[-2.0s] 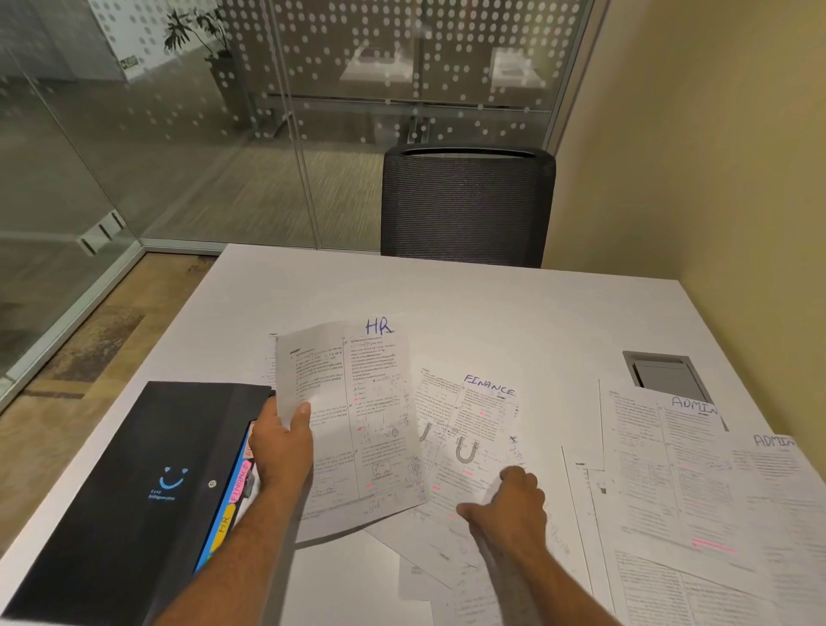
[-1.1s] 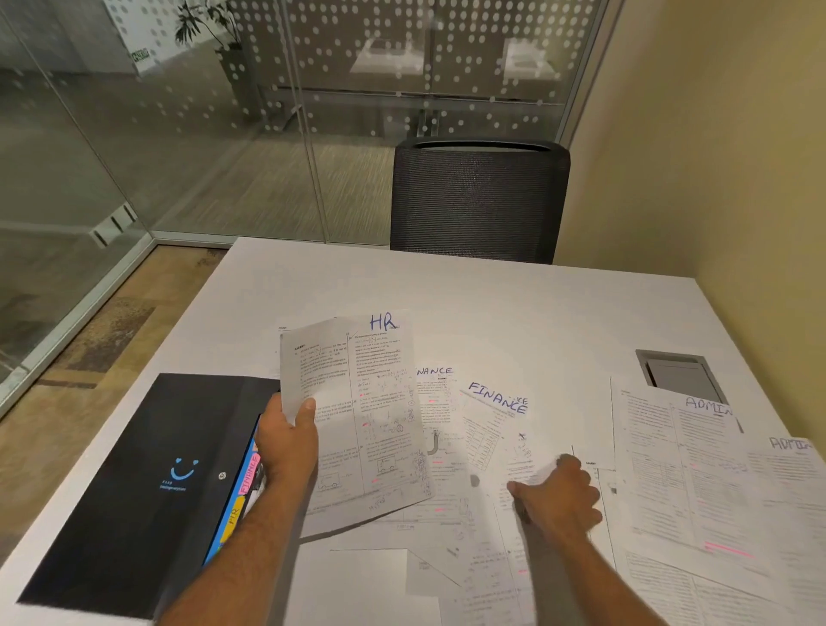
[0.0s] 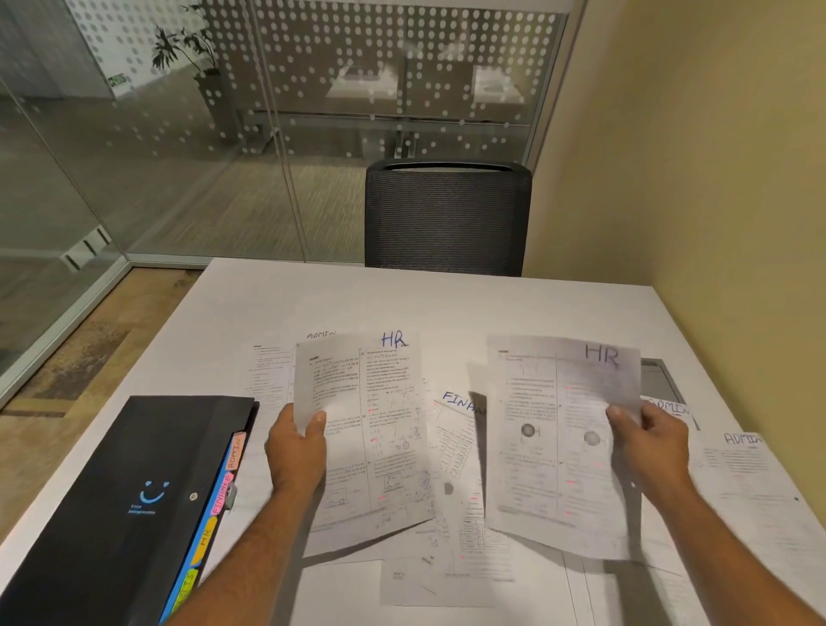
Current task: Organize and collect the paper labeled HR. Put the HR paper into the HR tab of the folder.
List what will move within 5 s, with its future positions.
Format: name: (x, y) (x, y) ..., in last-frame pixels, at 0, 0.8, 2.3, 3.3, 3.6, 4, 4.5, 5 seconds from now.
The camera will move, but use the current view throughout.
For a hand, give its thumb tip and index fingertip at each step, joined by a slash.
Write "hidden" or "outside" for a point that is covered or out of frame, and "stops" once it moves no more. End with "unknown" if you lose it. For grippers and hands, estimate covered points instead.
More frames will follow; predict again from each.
HR-labeled papers: (365, 441) (411, 425) hidden hidden hidden hidden hidden hidden
HR sheet with two round diagrams: (563, 445) (489, 426) (333, 464) (303, 473) (304, 472) (291, 476) (278, 473) (241, 480)
black folder with colored tabs: (129, 510) (129, 510) (114, 515) (99, 515) (101, 514) (104, 512) (100, 512) (96, 509)
left hand: (321, 413)/(310, 402) (433, 412)/(428, 392) (213, 500)/(180, 485) (199, 543)/(155, 482) (168, 539)/(156, 466) (198, 548)/(154, 484) (170, 541)/(147, 480) (148, 530)/(133, 472)
right hand: (610, 414)/(608, 408) (538, 411)/(544, 389) (381, 473)/(374, 444) (353, 472)/(344, 446) (352, 472)/(347, 443) (343, 473)/(334, 451) (331, 469)/(317, 455) (290, 469)/(279, 460)

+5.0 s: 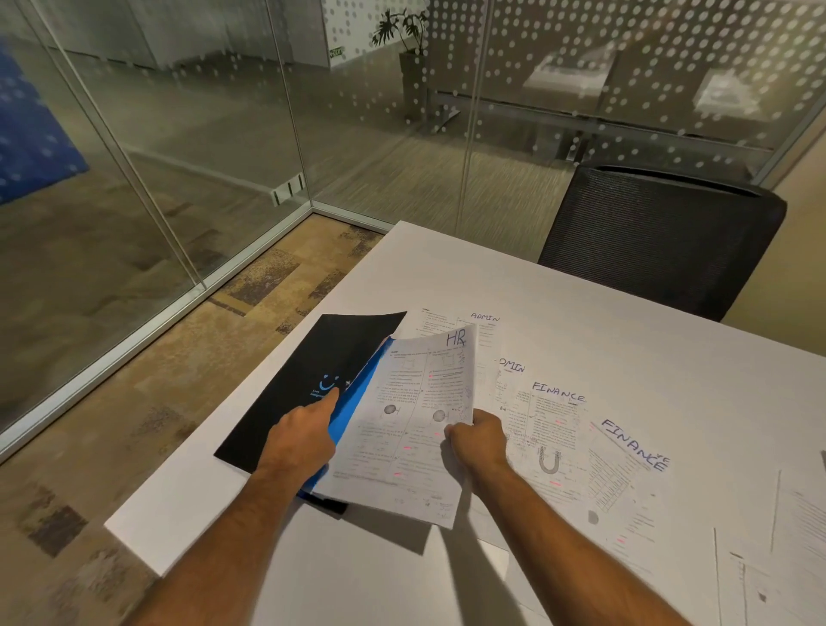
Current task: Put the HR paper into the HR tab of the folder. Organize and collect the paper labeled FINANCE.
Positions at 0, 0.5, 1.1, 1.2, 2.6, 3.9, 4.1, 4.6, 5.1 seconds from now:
HR sheet with two round diagrams: (410, 423) (382, 415) (377, 419) (370, 421) hidden hidden hidden hidden hidden
FINANCE sheet with U-shaped diagrams: (536, 458) (536, 458) (536, 458) (536, 458) (536, 458) (571, 466) (571, 469) (582, 472) (615, 471)
left hand: (334, 433)/(332, 382) (339, 430)/(337, 386) (337, 428)/(336, 392) (338, 426)/(338, 390) (363, 433)/(356, 402) (527, 498)/(527, 435) (526, 504)/(526, 438) (528, 501)/(530, 441) (535, 501)/(530, 442)
right hand: (453, 431)/(445, 420) (424, 397)/(420, 398) (415, 407)/(416, 404) (403, 409)/(405, 404) (422, 429)/(416, 434) (581, 462)/(639, 468) (590, 467)/(642, 470) (613, 481)/(642, 487) (653, 488)/(650, 482)

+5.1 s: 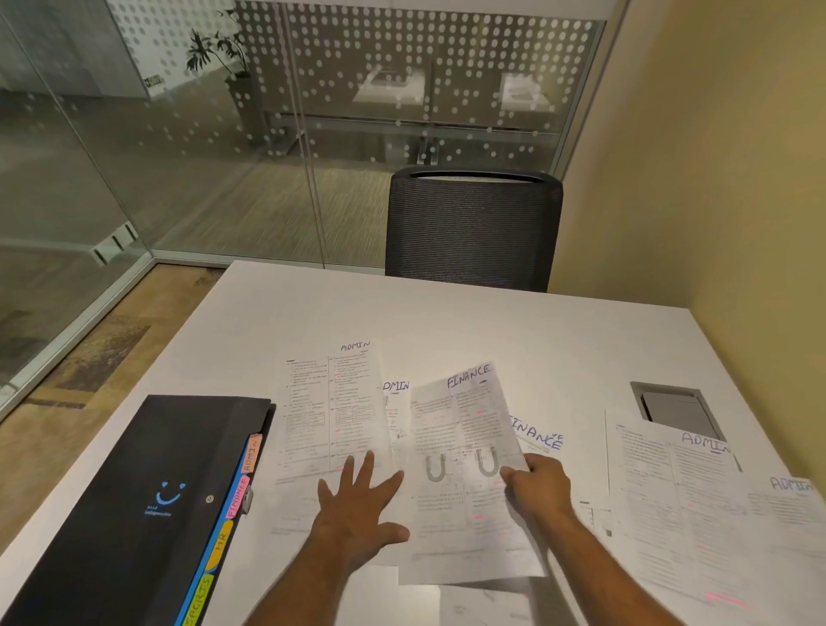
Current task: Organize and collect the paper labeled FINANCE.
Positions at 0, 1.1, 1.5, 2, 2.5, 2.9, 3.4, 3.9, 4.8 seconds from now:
FINANCE sheet with U-shaped diagrams: (465, 475) (444, 455) (441, 460) (446, 475) (476, 478) (451, 471) (391, 452) (390, 455) (386, 471)
FINANCE sheet with gray round diagram: (532, 516) (526, 501) (514, 497) (526, 510) (562, 550) (540, 523) hidden hidden hidden
FINANCE sheet with gray header stripe: hidden (585, 561) (585, 561) (585, 561) (585, 561) (585, 561) (585, 561) (540, 533) (610, 458)
left hand: (408, 528)/(397, 465) (403, 449)/(400, 432) (400, 452)/(396, 435) (403, 458)/(399, 440) (416, 451)/(421, 434) (398, 452)/(372, 423) (339, 432)/(334, 416) (338, 438)/(332, 424) (334, 444)/(326, 432)
right hand: (508, 472)/(505, 468) (525, 478)/(568, 437) (517, 487)/(547, 441) (538, 470)/(559, 446) (521, 446)/(506, 418) (532, 435)/(522, 421) (533, 493)/(567, 426) (523, 502)/(555, 435) (585, 396)/(588, 385)

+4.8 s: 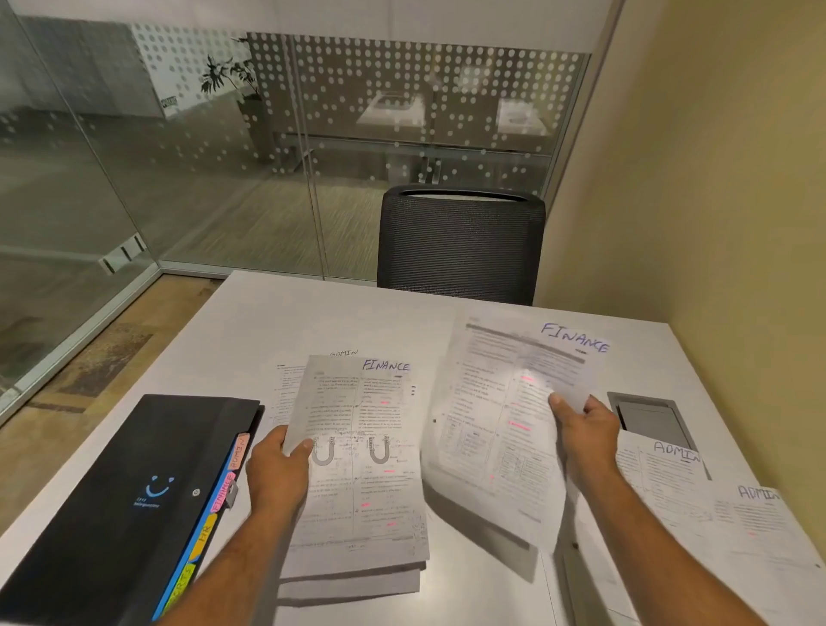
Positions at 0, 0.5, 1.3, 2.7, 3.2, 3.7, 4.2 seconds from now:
FINANCE sheet with gray header stripe: (510, 426) (454, 489) (503, 511) (450, 506) (457, 512) (472, 527) outside
FINANCE sheet with black banners: hidden hidden outside (613, 592) (649, 578) (653, 404) (511, 505)
ADMIN sheet with pink highlight: (652, 519) (652, 519) (669, 527) (546, 488) (514, 461) stops
left hand: (312, 440)/(305, 429) (391, 438)/(392, 436) (425, 472)/(422, 438) (382, 467)/(377, 440) (388, 466)/(384, 442) (413, 464)/(406, 414) (444, 446)/(442, 435)
right hand: (549, 399)/(553, 389) (497, 428)/(493, 417) (626, 531)/(632, 560) (614, 520)/(643, 546) (713, 527)/(696, 528) (745, 405)/(736, 385) (565, 455)/(560, 447)

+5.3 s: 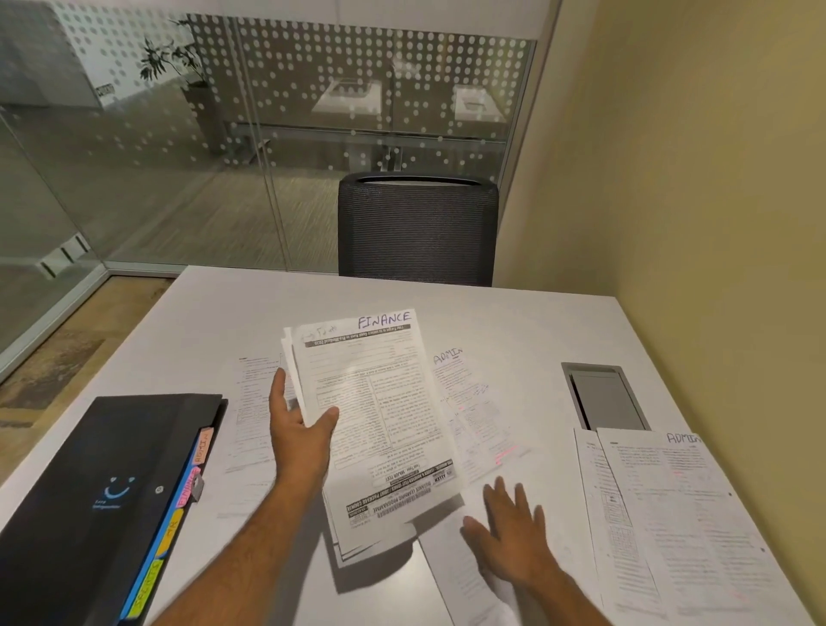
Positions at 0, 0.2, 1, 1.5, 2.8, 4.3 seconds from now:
FINANCE sheet with black banners: (377, 419) (387, 417) (383, 418) (385, 419) (318, 428) (366, 462)
FINANCE sheet with line diagrams: (471, 568) (458, 567) (458, 567) (458, 567) (430, 560) (482, 418)
ADMIN sheet with printed text: (697, 523) (697, 523) (618, 501) (648, 523) (663, 521) (663, 521)
ADMIN sheet with tables: (613, 529) (613, 529) (518, 520) (525, 528) (565, 509) (565, 509)
left hand: (337, 415)/(282, 374) (341, 413)/(287, 371) (342, 415)/(294, 373) (346, 413)/(299, 372) (279, 418)/(230, 378) (354, 427)/(349, 375)
right hand: (465, 515)/(489, 486) (496, 492)/(532, 467) (544, 512)/(581, 492) (527, 536)/(586, 495) (465, 519)/(506, 494) (536, 427)/(526, 418)

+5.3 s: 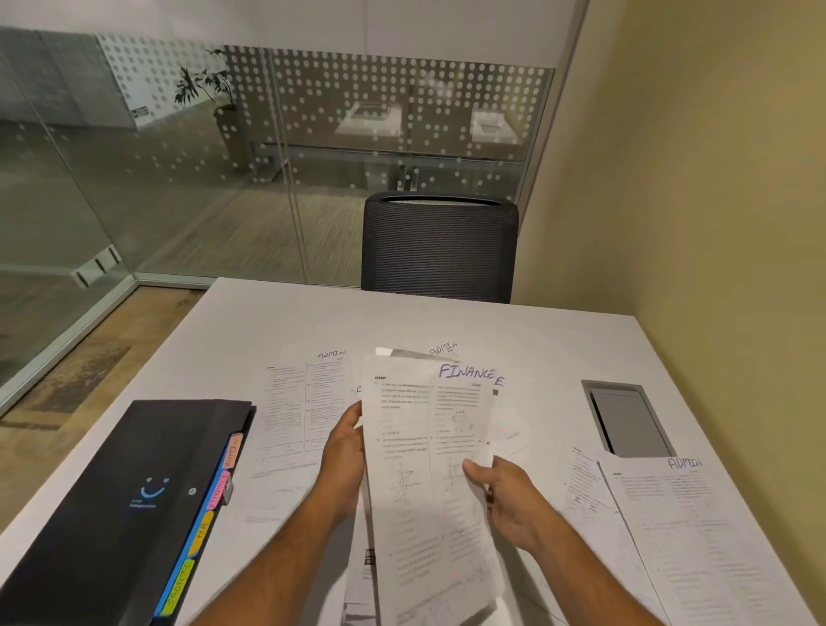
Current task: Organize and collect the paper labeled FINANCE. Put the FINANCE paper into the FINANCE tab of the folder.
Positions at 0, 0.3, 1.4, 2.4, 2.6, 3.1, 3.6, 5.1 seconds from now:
FINANCE sheet with line diagrams: (430, 484) (425, 499) (424, 409) (427, 447) (430, 438) (418, 433) (345, 447) (277, 467)
left hand: (384, 425)/(388, 417) (380, 439)/(357, 397) (376, 416)/(360, 393) (382, 445)/(367, 423) (379, 441)/(367, 420) (372, 441)/(359, 415) (248, 433)/(245, 433) (146, 498)/(144, 432)
right hand: (463, 471)/(455, 456) (468, 487)/(461, 483) (469, 432)/(474, 418) (469, 471)/(471, 435) (471, 462)/(471, 436) (452, 454)/(453, 439) (380, 461)/(373, 444) (320, 476)/(308, 466)

